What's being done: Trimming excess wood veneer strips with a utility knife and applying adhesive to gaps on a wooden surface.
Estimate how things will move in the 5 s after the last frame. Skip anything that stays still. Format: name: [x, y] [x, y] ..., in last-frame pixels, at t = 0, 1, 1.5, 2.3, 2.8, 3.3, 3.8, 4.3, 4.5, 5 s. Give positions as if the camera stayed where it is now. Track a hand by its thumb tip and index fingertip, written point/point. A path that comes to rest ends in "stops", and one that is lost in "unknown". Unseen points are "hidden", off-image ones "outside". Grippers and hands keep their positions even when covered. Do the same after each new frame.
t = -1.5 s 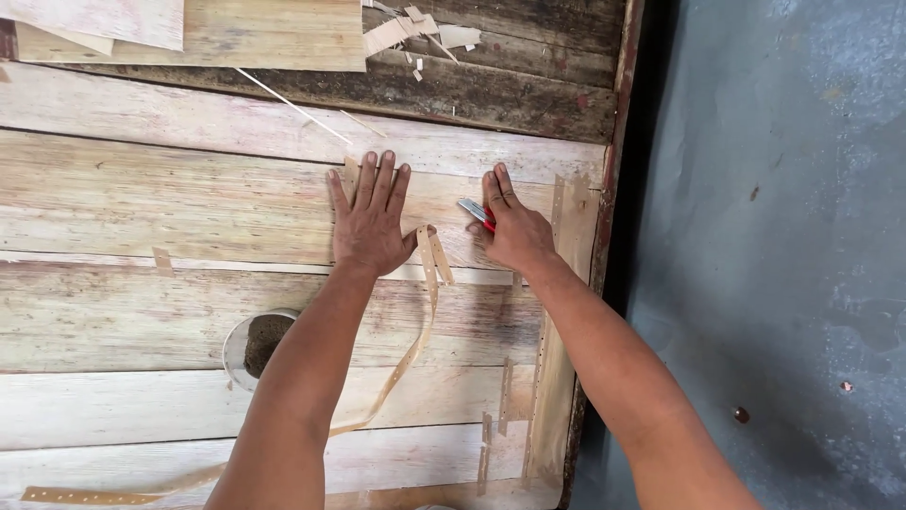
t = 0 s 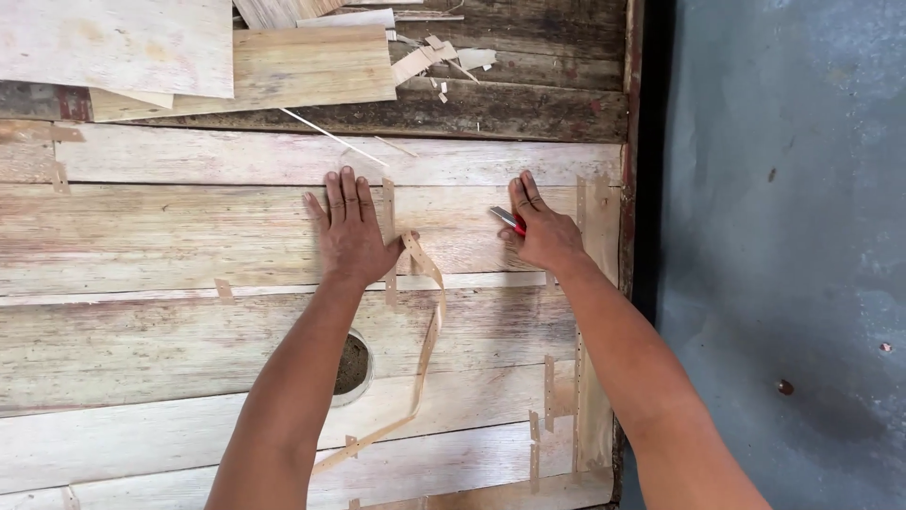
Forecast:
red utility knife: [512, 222] [516, 224] [516, 223] [425, 177] [417, 175] [415, 174] [419, 174] [427, 173] [430, 174] [448, 173]
long perforated brown paper tape: [416, 397] [434, 368] [435, 360] [354, 443] [356, 440] [358, 438] [360, 436] [364, 434] stops
left hand: [403, 241]/[362, 181] [457, 247]/[418, 186] [449, 248]/[407, 197] [446, 234]/[400, 184] [442, 232]/[389, 185] stops
right hand: [498, 235]/[513, 181] [505, 236]/[518, 182] [504, 238]/[516, 181] [435, 183]/[445, 175] [426, 183]/[436, 174] [426, 181]/[437, 174] [429, 180]/[444, 175] [436, 180]/[452, 173] [440, 178]/[454, 171] [459, 179]/[470, 169]

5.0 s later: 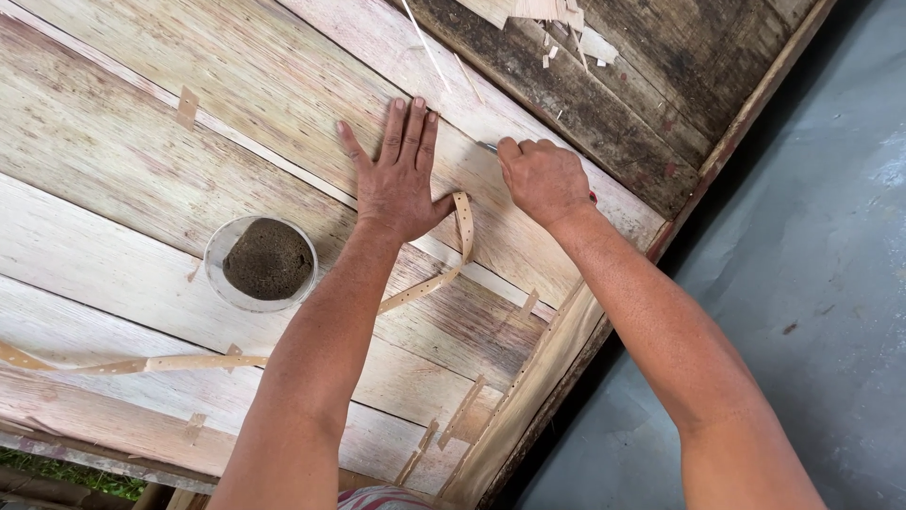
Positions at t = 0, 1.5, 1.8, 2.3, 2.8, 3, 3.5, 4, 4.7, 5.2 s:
red utility knife: [493, 147] [553, 193] [568, 202] [678, 267] [688, 273] [697, 281] [618, 277] [541, 274] [533, 263] [531, 259]
long perforated brown paper tape: [252, 361] [248, 362] [246, 362] [245, 364] [243, 364] [244, 364] [243, 367] [364, 319] stops
left hand: [457, 200]/[432, 114] [456, 200]/[432, 110] [460, 198]/[433, 110] [459, 200]/[434, 111] [458, 197]/[433, 110] [461, 198]/[433, 111] [452, 200]/[433, 117] [447, 200]/[453, 135] stops
right hand: [499, 160]/[514, 158] [562, 202]/[569, 198] [575, 211]/[580, 203] [601, 225]/[604, 220] [609, 232]/[610, 224] [618, 239]/[621, 234] [623, 253]/[632, 251] [542, 233]/[542, 241] [546, 220]/[539, 233] [546, 215]/[540, 226]

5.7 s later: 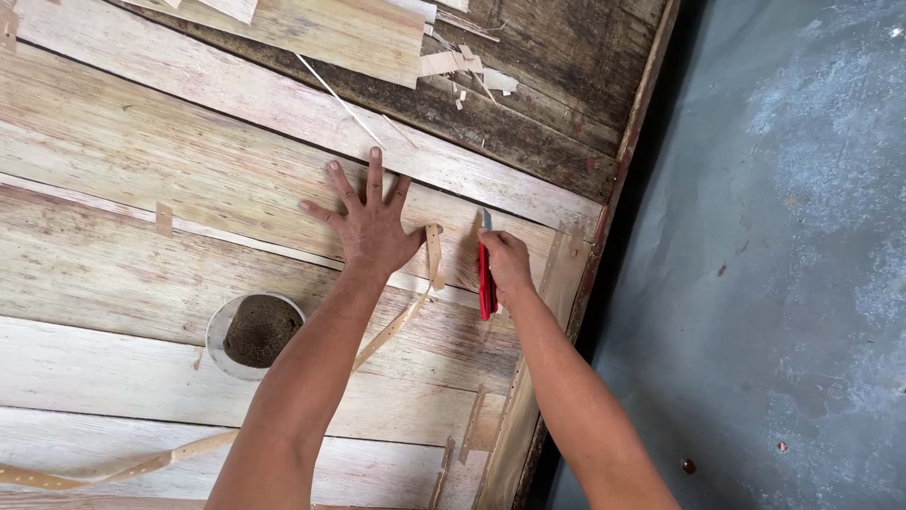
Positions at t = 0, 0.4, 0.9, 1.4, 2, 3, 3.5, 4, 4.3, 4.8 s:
red utility knife: [484, 266] [463, 257] [461, 259] [474, 238] [546, 231] [564, 178] [537, 210] [538, 208] [506, 340] [459, 456]
long perforated brown paper tape: [362, 357] [357, 360] [355, 362] [349, 372] [358, 365] [389, 342] [389, 346] [393, 336] [259, 431] [247, 465]
long thin veneer sliver: hidden hidden hidden [433, 209] [518, 227] [559, 107] [554, 123] stops
left hand: [427, 229]/[405, 178] [423, 223]/[405, 176] [421, 220]/[406, 179] [421, 232]/[404, 176] [444, 241]/[434, 173] [464, 252]/[455, 182] [468, 254]/[468, 193] [473, 240]/[464, 196] [446, 272]/[442, 238] [434, 427]/[431, 399]
right hand: [477, 230]/[479, 241] [457, 216]/[458, 228] [458, 223]/[460, 235] [471, 240]/[479, 237] [535, 241]/[550, 238] [563, 187]/[565, 166] [518, 216]/[536, 221] [519, 214]/[536, 221] [502, 283]/[488, 293] [449, 411]/[460, 390]

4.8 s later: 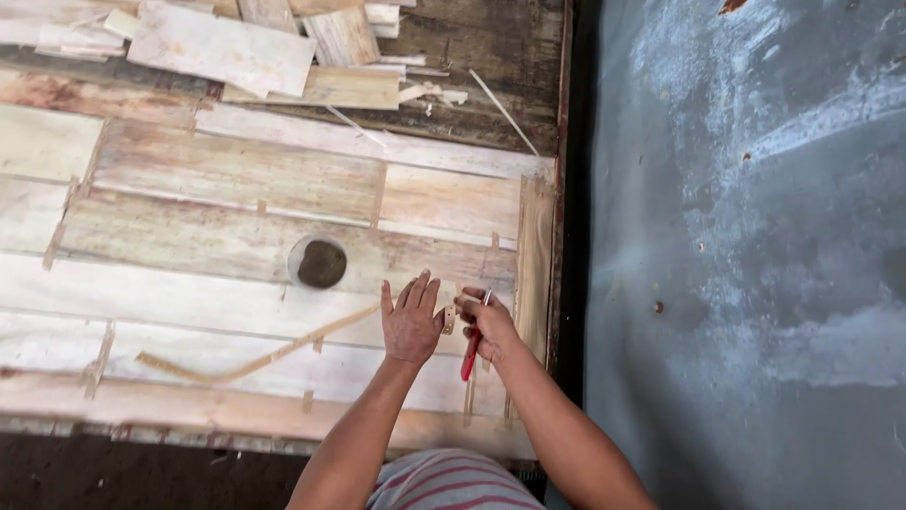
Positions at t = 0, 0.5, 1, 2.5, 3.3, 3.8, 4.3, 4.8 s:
red utility knife: [474, 341] [447, 340] [364, 362] [394, 206] [394, 205] [396, 205] stops
long perforated brown paper tape: [319, 334] [290, 352] [318, 327] [358, 293] [358, 290] [360, 293] [366, 284] [371, 283]
left hand: [445, 308]/[436, 280] [386, 302]/[379, 290] [322, 278]/[324, 281] [381, 176]/[380, 168] [376, 176]/[375, 164] [380, 172]/[378, 165] [384, 170]/[377, 164] [383, 163]/[371, 148]
right hand: [457, 301]/[466, 291] [422, 294]/[431, 288] [335, 319]/[342, 317] [393, 157]/[395, 162] [397, 159]/[397, 165] [396, 160]/[396, 165] [403, 156]/[404, 164] [405, 161]/[408, 167]

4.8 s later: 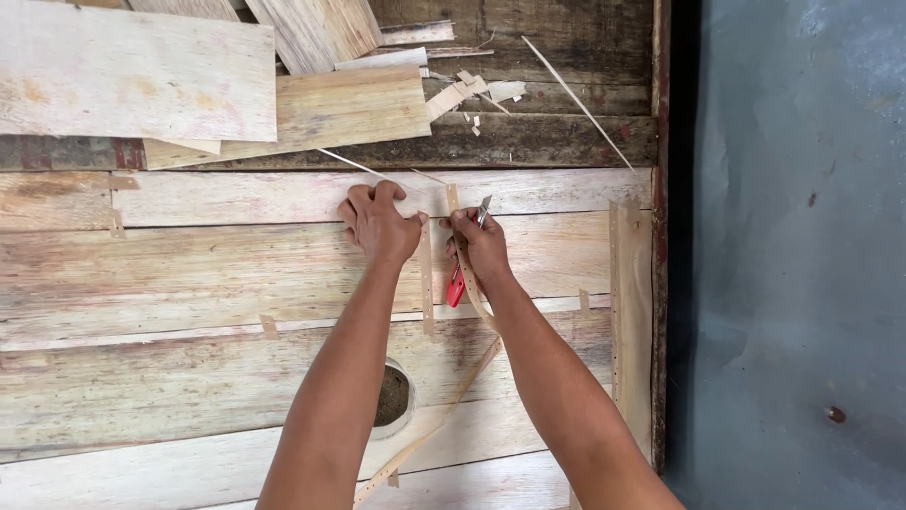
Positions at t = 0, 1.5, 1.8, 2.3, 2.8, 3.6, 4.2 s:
red utility knife: [459, 275] [487, 313] [488, 313] [489, 313] [490, 317] [475, 412] [452, 427]
long perforated brown paper tape: [450, 411] [452, 407] [456, 401] [458, 398] [459, 399] [400, 479] [419, 464]
left hand: [421, 218]/[400, 201] [427, 207]/[404, 188] [430, 205]/[404, 186] [430, 206]/[406, 188] [432, 204]/[407, 187] [325, 355]/[326, 343] [409, 455]/[401, 402]
right hand: [453, 213]/[457, 218] [452, 297]/[460, 297] [452, 298]/[461, 297] [454, 298]/[461, 297] [453, 298]/[460, 297] [430, 382]/[433, 385] [404, 412]/[431, 400]

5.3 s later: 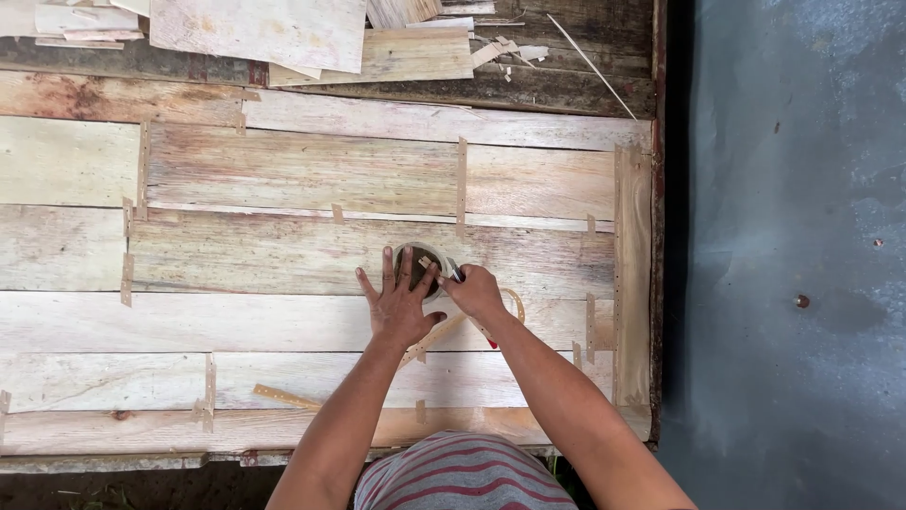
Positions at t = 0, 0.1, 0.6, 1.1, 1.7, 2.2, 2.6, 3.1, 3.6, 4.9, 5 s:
red utility knife: [474, 302] [475, 301] [541, 280] [548, 219] [546, 225] [549, 219] [572, 210] [607, 179] [594, 180] [577, 140] [576, 140]
long perforated brown paper tape: [446, 326] [447, 328] [469, 308] [506, 270] [496, 279] [500, 273] [514, 264] [517, 266] [520, 264] [516, 238] [514, 241]
left hand: [445, 315]/[434, 265] [443, 313]/[434, 265] [489, 232]/[478, 189] [537, 166]/[538, 133] [533, 171]/[552, 145] [539, 179]/[553, 149] [539, 188]/[554, 156] [538, 193]/[552, 165] [542, 194]/[557, 154] [537, 196]/[552, 161] [537, 195]/[552, 160]
right hand: [442, 284]/[449, 289] [441, 285]/[451, 290] [544, 232]/[543, 241] [559, 170]/[558, 180] [543, 176]/[547, 185] [546, 172]/[550, 182] [556, 167]/[554, 187] [563, 167]/[562, 166] [572, 174]/[582, 181] [550, 146]/[581, 134] [548, 145]/[580, 133]

